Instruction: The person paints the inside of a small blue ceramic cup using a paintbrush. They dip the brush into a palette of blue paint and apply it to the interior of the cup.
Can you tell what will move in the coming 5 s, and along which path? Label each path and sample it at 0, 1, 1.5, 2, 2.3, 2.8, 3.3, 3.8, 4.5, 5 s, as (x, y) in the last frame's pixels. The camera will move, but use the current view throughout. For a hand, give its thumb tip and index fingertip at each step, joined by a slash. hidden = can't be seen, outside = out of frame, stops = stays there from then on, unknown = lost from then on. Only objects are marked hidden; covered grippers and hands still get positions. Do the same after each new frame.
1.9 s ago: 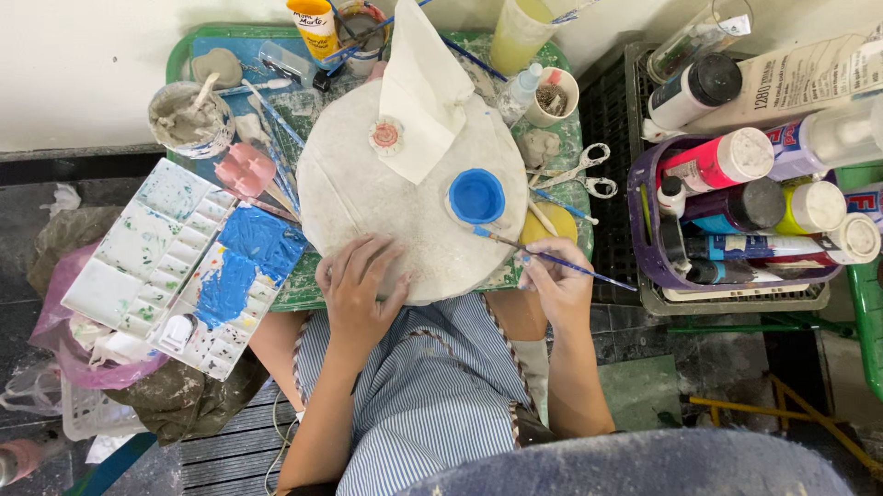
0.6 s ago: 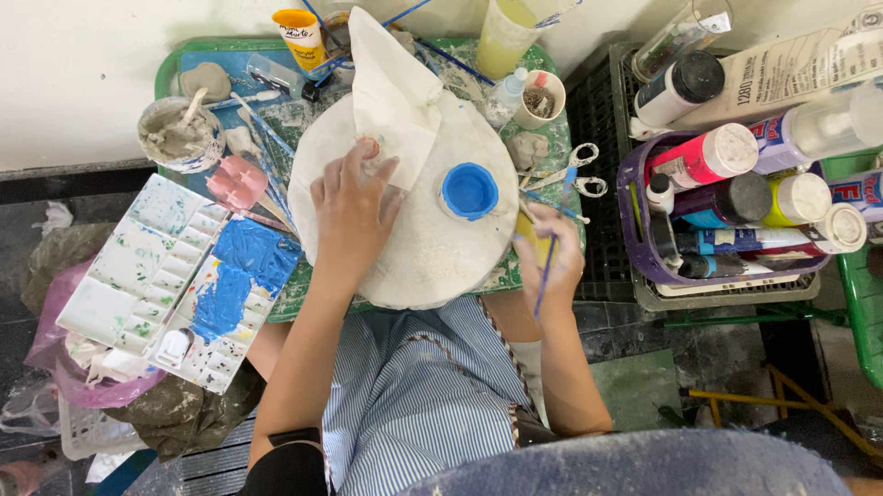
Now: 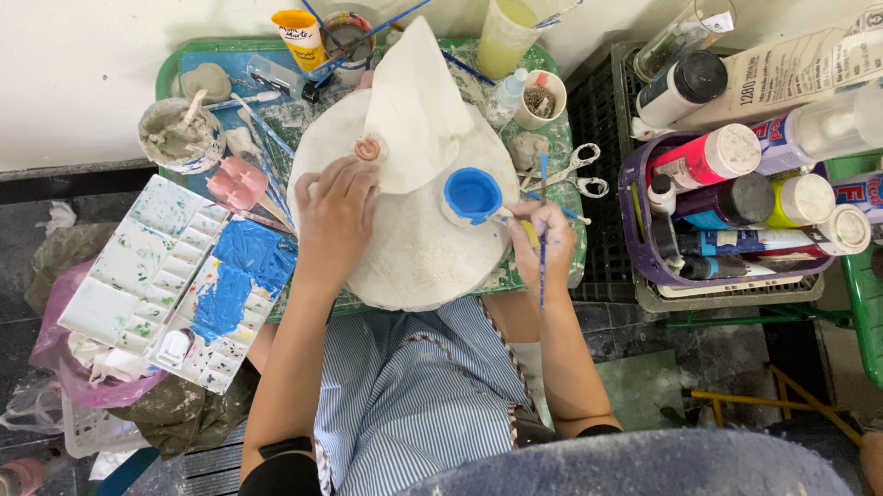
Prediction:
blue-handled paintbrush: (542, 237) (512, 230) (534, 234) (524, 263) (531, 258) (501, 266) (532, 264) (504, 260) (490, 246) (535, 247)
small blue ceramic cup: (472, 196) (436, 191) (432, 204) (432, 204) (432, 204) (432, 204) (432, 204) (438, 195) (439, 190) (440, 187)
white paper towel: (417, 113) (425, 209) (425, 214) (417, 215) (417, 215) (417, 215) (417, 215) (424, 204) (427, 200) (430, 200)
small clay lid with pink decoration: (368, 150) (377, 216) (362, 211) (315, 190) (315, 190) (315, 190) (315, 190) (321, 218) (328, 237) (331, 251)
left hand: (377, 191)/(375, 178) (385, 253)/(362, 217) (370, 230)/(351, 195) (403, 276)/(390, 243) (402, 274)/(396, 253) (403, 277)/(399, 260) (406, 282)/(402, 260) (423, 292)/(421, 263) (431, 291)/(423, 280) (322, 301)/(306, 300)
right hand: (511, 219)/(535, 228) (478, 215)/(500, 224) (502, 219)/(520, 213) (494, 252)/(498, 248) (501, 242)/(503, 236) (478, 255)/(476, 249) (502, 246)/(493, 244) (482, 247)/(477, 243) (477, 239)/(473, 232) (502, 229)/(493, 223)

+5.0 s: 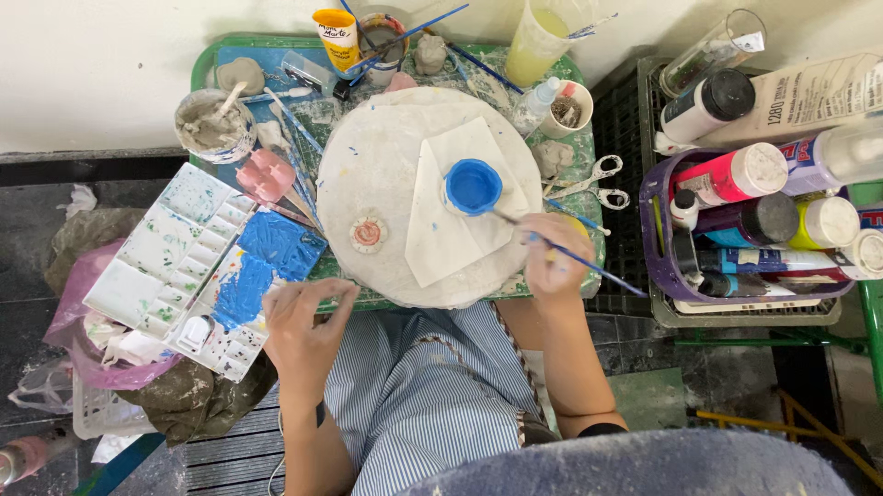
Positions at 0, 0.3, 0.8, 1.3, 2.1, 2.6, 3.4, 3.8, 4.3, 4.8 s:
blue-handled paintbrush: (563, 251) (520, 247) (568, 245) (542, 246) (550, 233) (544, 238) (584, 247) (582, 240) (549, 248) (574, 236)
left hand: (351, 289)/(336, 286) (354, 306)/(341, 301) (336, 294)/(333, 288) (188, 143)/(199, 135) (454, 293)/(454, 272) (453, 289)/(455, 274) (445, 288)/(451, 274) (434, 283)/(437, 276) stops
right hand: (531, 231)/(523, 225) (503, 240)/(500, 231) (541, 225)/(531, 223) (514, 232)/(507, 228) (511, 225)/(510, 226) (511, 220)/(511, 218) (554, 222)/(549, 219) (552, 218)/(543, 218) (518, 231)/(515, 228) (550, 221)/(538, 220)

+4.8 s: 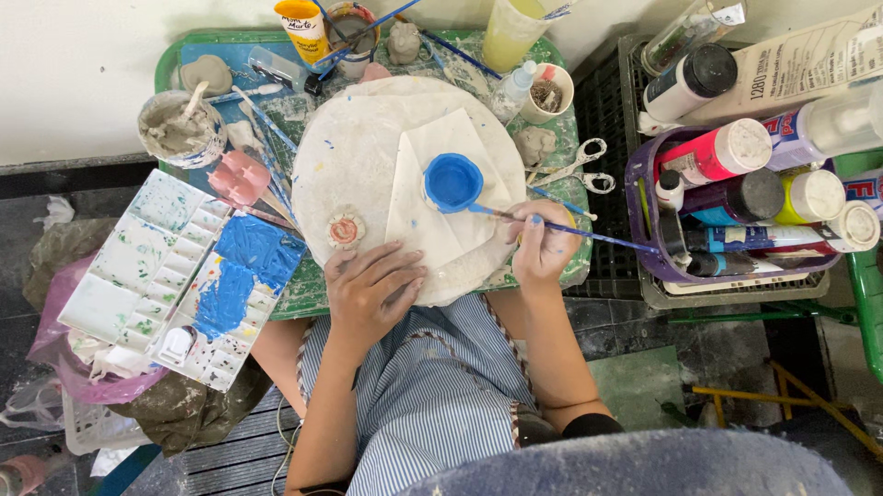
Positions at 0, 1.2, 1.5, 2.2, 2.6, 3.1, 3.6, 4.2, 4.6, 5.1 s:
blue-handled paintbrush: (560, 227) (532, 238) (546, 238) (540, 243) (543, 229) (505, 268) (512, 267) (512, 247) (522, 234) (527, 253)
small blue ceramic cup: (453, 182) (453, 182) (453, 182) (453, 182) (453, 201) (427, 220) (403, 209) (404, 211) (410, 213) (415, 213)
white paper towel: (441, 192) (441, 192) (441, 192) (441, 192) (438, 208) (414, 217) (403, 211) stops
small clay lid with pink decoration: (345, 229) (345, 229) (345, 229) (345, 229) (336, 191) (344, 143) (377, 116) (369, 122) stops
left hand: (415, 279)/(416, 276) (416, 279)/(415, 276) (415, 279)/(415, 276) (415, 275)/(410, 277) (397, 265)/(388, 262) (455, 264)/(431, 258) (389, 248)/(373, 241) (400, 248)/(380, 248) (411, 253)/(390, 253) (424, 256)/(399, 257)
right hand: (535, 213)/(523, 213) (494, 215)/(491, 214) (511, 219)/(505, 217) (525, 231)/(523, 222) (533, 224)/(530, 211) (493, 247)/(491, 235) (486, 248)/(486, 242) (472, 238)/(469, 232) (489, 227)/(486, 224) (492, 235)/(492, 228)

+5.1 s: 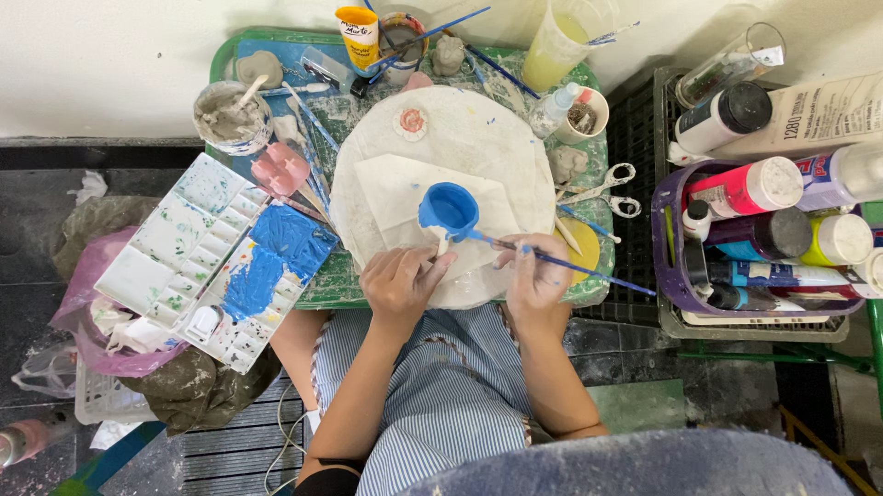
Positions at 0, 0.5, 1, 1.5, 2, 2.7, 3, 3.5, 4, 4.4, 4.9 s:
blue-handled paintbrush: (555, 260) (537, 269) (546, 264) (510, 282) (541, 269) (513, 280) (507, 283) (535, 279) (554, 253) (546, 234) (516, 231)
small blue ceramic cup: (448, 212) (443, 209) (440, 210) (440, 208) (439, 209) (437, 209) (439, 208) (443, 210) (442, 211) (444, 213) (441, 233)
left hand: (453, 255)/(429, 253) (441, 250)/(425, 252) (436, 249)/(421, 251) (432, 246)/(418, 248) (433, 246)/(418, 250) (434, 246)/(420, 252) (439, 248)/(422, 254) (440, 249)/(424, 255) (441, 251)/(423, 254) (443, 251)/(424, 256) (404, 299)/(394, 301)
right hand: (522, 240)/(522, 233) (509, 254)/(504, 243) (519, 244)/(506, 241) (498, 260)/(488, 252) (523, 239)/(508, 232) (484, 250)/(473, 246) (484, 255)/(474, 250) (506, 249)/(491, 240) (507, 226)/(493, 228) (501, 222)/(488, 224) (509, 221)/(483, 220)

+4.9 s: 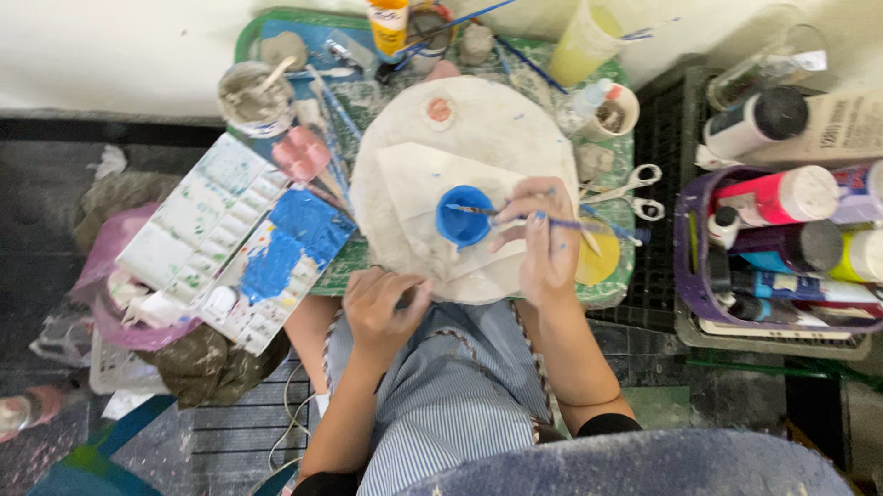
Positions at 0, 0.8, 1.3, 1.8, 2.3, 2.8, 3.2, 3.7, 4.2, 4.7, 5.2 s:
blue-handled paintbrush: (545, 222) (317, 279) (325, 229) (575, 251) (553, 300) (564, 291) (582, 286) (566, 317) (545, 317) (576, 295) (575, 294)
small blue ceramic cup: (464, 216) (464, 216) (464, 216) (464, 216) (493, 220) (487, 216) stops
white paper towel: (454, 209) (454, 209) (454, 209) (454, 209) (479, 213) (471, 209) stops
small clay lid with pink decoration: (439, 110) (439, 110) (439, 110) (439, 110) (425, 134) (401, 140) stops
left hand: (426, 282)/(417, 283) (194, 347)/(172, 346) (201, 342)/(182, 341) (388, 310)/(378, 292) (470, 305)/(466, 291) (459, 302)/(459, 288) (457, 299)/(457, 290) (455, 297)/(454, 290) (456, 297)/(455, 290) (455, 295)/(451, 287) (487, 304)/(481, 277)
right hand: (539, 212)/(512, 209) (290, 282)/(297, 276) (306, 229)/(314, 236) (557, 245)/(558, 241) (534, 287)/(535, 284) (552, 274)/(547, 273) (568, 269)/(559, 269) (552, 297)/(553, 292) (515, 308)/(521, 288) (562, 282)/(554, 274) (564, 285)/(552, 274)

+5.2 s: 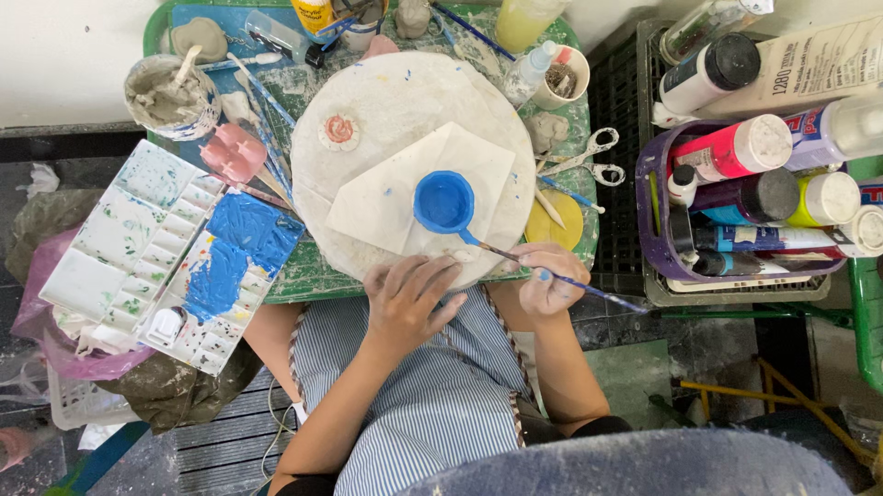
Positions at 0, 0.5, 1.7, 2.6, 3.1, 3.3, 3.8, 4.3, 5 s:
blue-handled paintbrush: (552, 274) (559, 241) (565, 251) (571, 239) (544, 211) (563, 199) (552, 193) (554, 237) (517, 244)
small blue ceramic cup: (443, 201) (443, 203) (449, 194) (441, 198) (439, 198) (439, 198) (439, 198) (439, 198) (419, 200)
white paper towel: (426, 194) (426, 194) (431, 187) (423, 190) (423, 191) (423, 191) (423, 191) (423, 191) (407, 190)
small clay lid with pink decoration: (338, 130) (352, 118) (351, 115) (362, 105) (366, 101) (366, 101) (366, 101) (366, 101) (381, 85)
left hand: (464, 294)/(454, 267) (449, 297)/(439, 272) (464, 295)/(452, 263) (444, 272)/(433, 261) (442, 277)/(436, 264) (441, 277)/(435, 263) (440, 278)/(435, 262) (437, 278)/(434, 265) (410, 267)/(401, 262)
right hand: (539, 267)/(527, 256) (554, 235)/(540, 234) (547, 243)/(528, 243) (558, 230)/(531, 228) (527, 206)/(510, 217) (561, 188)/(540, 199) (547, 182)/(527, 190) (548, 232)/(525, 227) (497, 229)/(478, 231)

